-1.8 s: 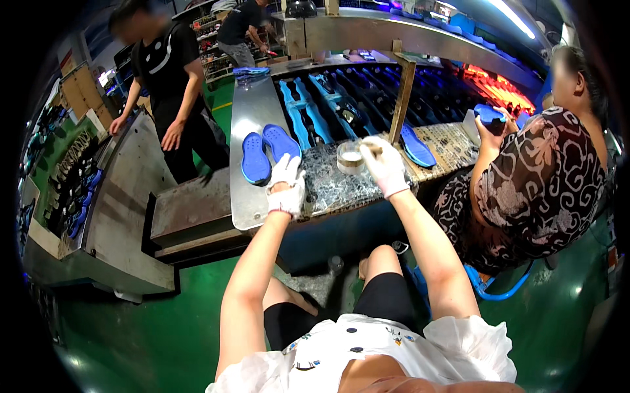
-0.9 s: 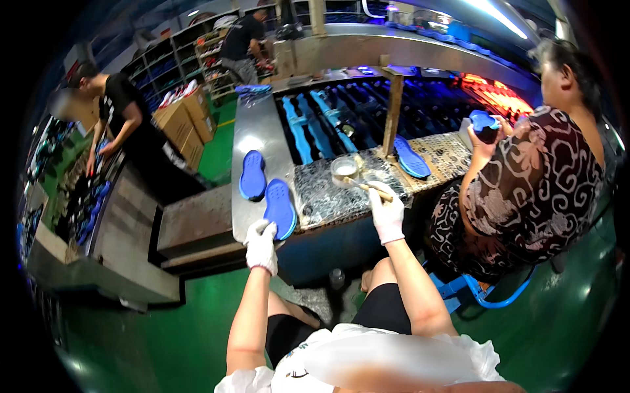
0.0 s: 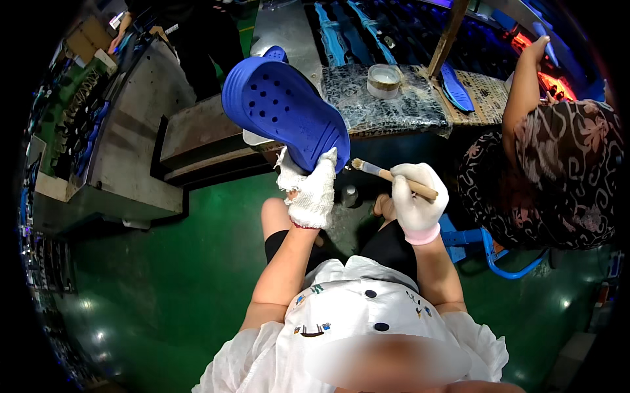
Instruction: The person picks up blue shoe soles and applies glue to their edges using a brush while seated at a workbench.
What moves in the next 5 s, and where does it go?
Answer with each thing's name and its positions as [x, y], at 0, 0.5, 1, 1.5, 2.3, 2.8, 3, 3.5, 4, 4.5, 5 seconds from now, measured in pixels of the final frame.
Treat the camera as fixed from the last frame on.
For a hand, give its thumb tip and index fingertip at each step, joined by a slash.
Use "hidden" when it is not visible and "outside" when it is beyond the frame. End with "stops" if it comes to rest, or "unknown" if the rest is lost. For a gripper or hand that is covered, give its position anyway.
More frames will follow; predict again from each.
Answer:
blue shoe sole: [290, 113] [286, 113] [300, 114] [368, 119] [460, 90] stops
blue shoe sole: [275, 56] [275, 56] [275, 56] [275, 56] [275, 56] [261, 79] [239, 97] [258, 117] [279, 117] [280, 124] [276, 126]
wooden-handled glue brush: [394, 178] [385, 179] [379, 176] hidden hidden [372, 203] [372, 204] [394, 172] [386, 175] [386, 172] [383, 178]
left hand: [330, 148]/[313, 138] [326, 150]/[310, 139] [326, 161]/[320, 145] [375, 162]/[364, 141] [426, 118]/[427, 113] [247, 91]/[242, 98] [227, 106]/[229, 117] [304, 143]/[274, 142] [322, 149]/[290, 145] [325, 155]/[291, 145] [321, 153]/[286, 143]
right hand: [395, 175]/[396, 173] [387, 175]/[387, 174] [379, 170]/[379, 170] [379, 194]/[378, 198] [374, 193]/[372, 197] [374, 197]/[373, 200] [373, 198]/[373, 200] [399, 174]/[399, 168] [388, 174]/[387, 169] [388, 171]/[388, 168] [384, 175]/[383, 174]

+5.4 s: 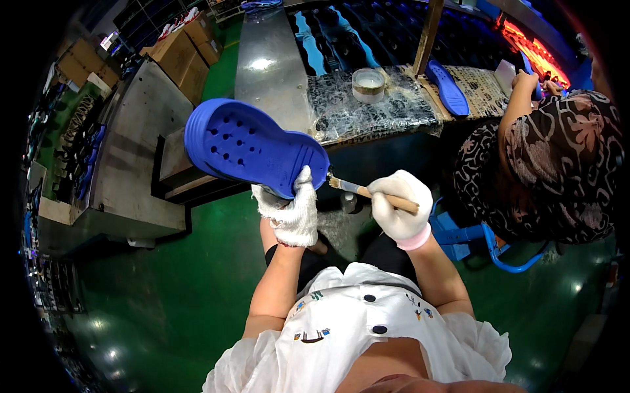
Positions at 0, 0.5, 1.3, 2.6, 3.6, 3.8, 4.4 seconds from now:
blue shoe sole: [258, 147] [264, 143] [448, 86] [440, 99] stops
wooden-handled glue brush: [374, 195] [388, 173] [369, 204] [359, 207] stops
left hand: [302, 167]/[272, 162] [305, 163]/[274, 157] [444, 99]/[438, 107] [333, 233]/[319, 220] [329, 234]/[317, 224] stops
right hand: [377, 188]/[374, 188] [393, 173]/[393, 169] [368, 201]/[368, 203] [353, 210]/[358, 211] stops

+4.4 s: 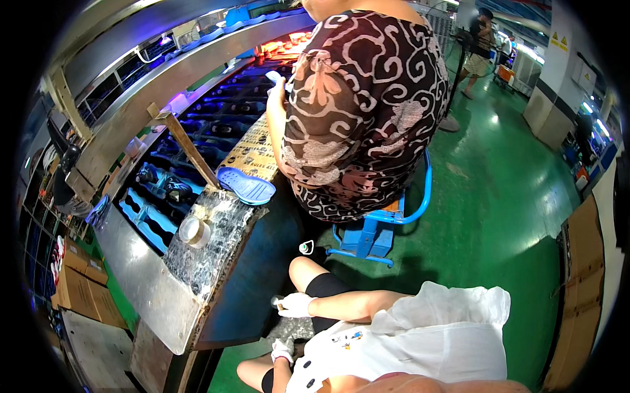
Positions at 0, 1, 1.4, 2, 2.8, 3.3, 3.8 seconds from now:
wooden-handled glue brush: [282, 307] [293, 298] stops
left hand: [293, 338]/[281, 339] [298, 326]/[293, 328] [296, 328]/[292, 331] stops
right hand: [280, 314]/[285, 309] [289, 299]/[290, 297] [285, 304]/[287, 301] stops

